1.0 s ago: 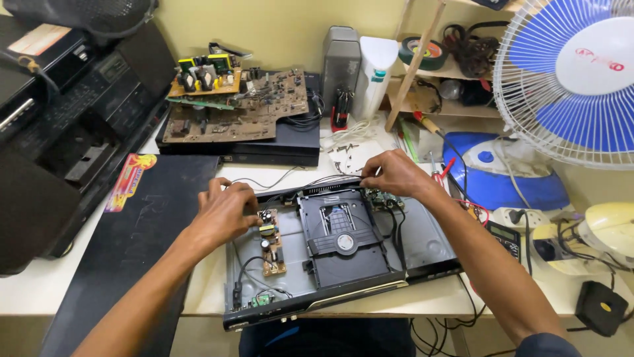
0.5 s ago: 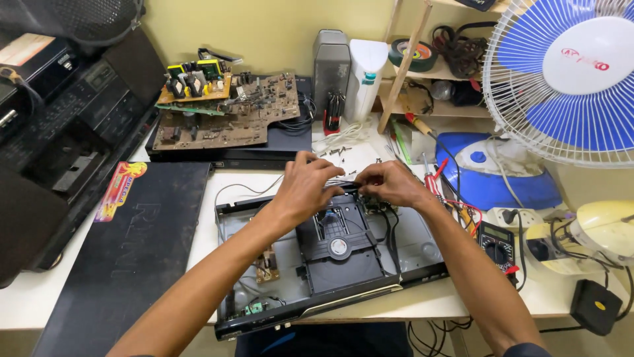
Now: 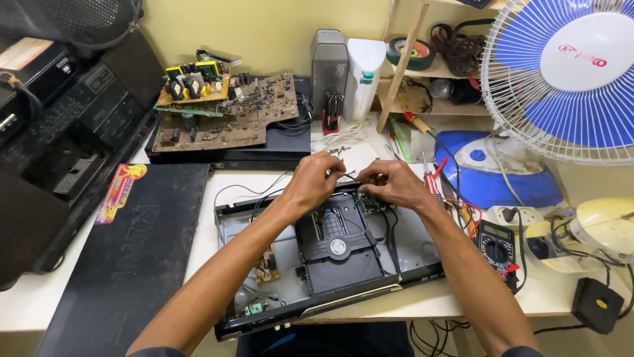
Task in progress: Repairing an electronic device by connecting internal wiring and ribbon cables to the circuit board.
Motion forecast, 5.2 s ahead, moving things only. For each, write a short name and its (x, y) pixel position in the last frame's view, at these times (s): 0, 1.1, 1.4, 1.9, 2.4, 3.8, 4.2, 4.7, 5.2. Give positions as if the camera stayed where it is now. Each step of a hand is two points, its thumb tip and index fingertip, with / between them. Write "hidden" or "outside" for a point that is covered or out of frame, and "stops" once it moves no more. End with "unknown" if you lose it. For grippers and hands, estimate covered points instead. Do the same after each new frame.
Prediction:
thin black wire: (349, 177) (358, 185) (360, 183) (360, 183) (361, 183) (364, 183) (363, 182) (370, 180) (373, 179)
left hand: (340, 175)/(343, 173) (347, 185)/(350, 188) (349, 186)/(351, 191) (347, 189)/(352, 194) (349, 188)/(352, 194) (345, 189)/(352, 191) (347, 194)/(354, 194) (355, 192)/(356, 193) (354, 196)/(356, 199)
right hand: (362, 191)/(357, 181) (368, 191)/(363, 188) (373, 191)/(369, 191) (375, 194)/(371, 196) (373, 195)/(368, 196) (372, 197)/(374, 199) (374, 199)/(370, 191) (383, 188)/(377, 183) (391, 183)/(383, 178)

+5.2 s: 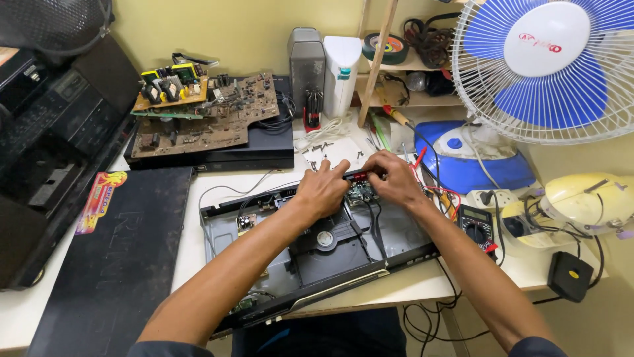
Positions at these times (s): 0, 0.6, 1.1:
thin black wire: (355, 172) (342, 178) (340, 175)
left hand: (337, 189)/(339, 192) (319, 195)/(335, 177) (318, 182)/(326, 184)
right hand: (372, 175)/(365, 170) (360, 196)/(348, 188) (353, 191)/(349, 180)

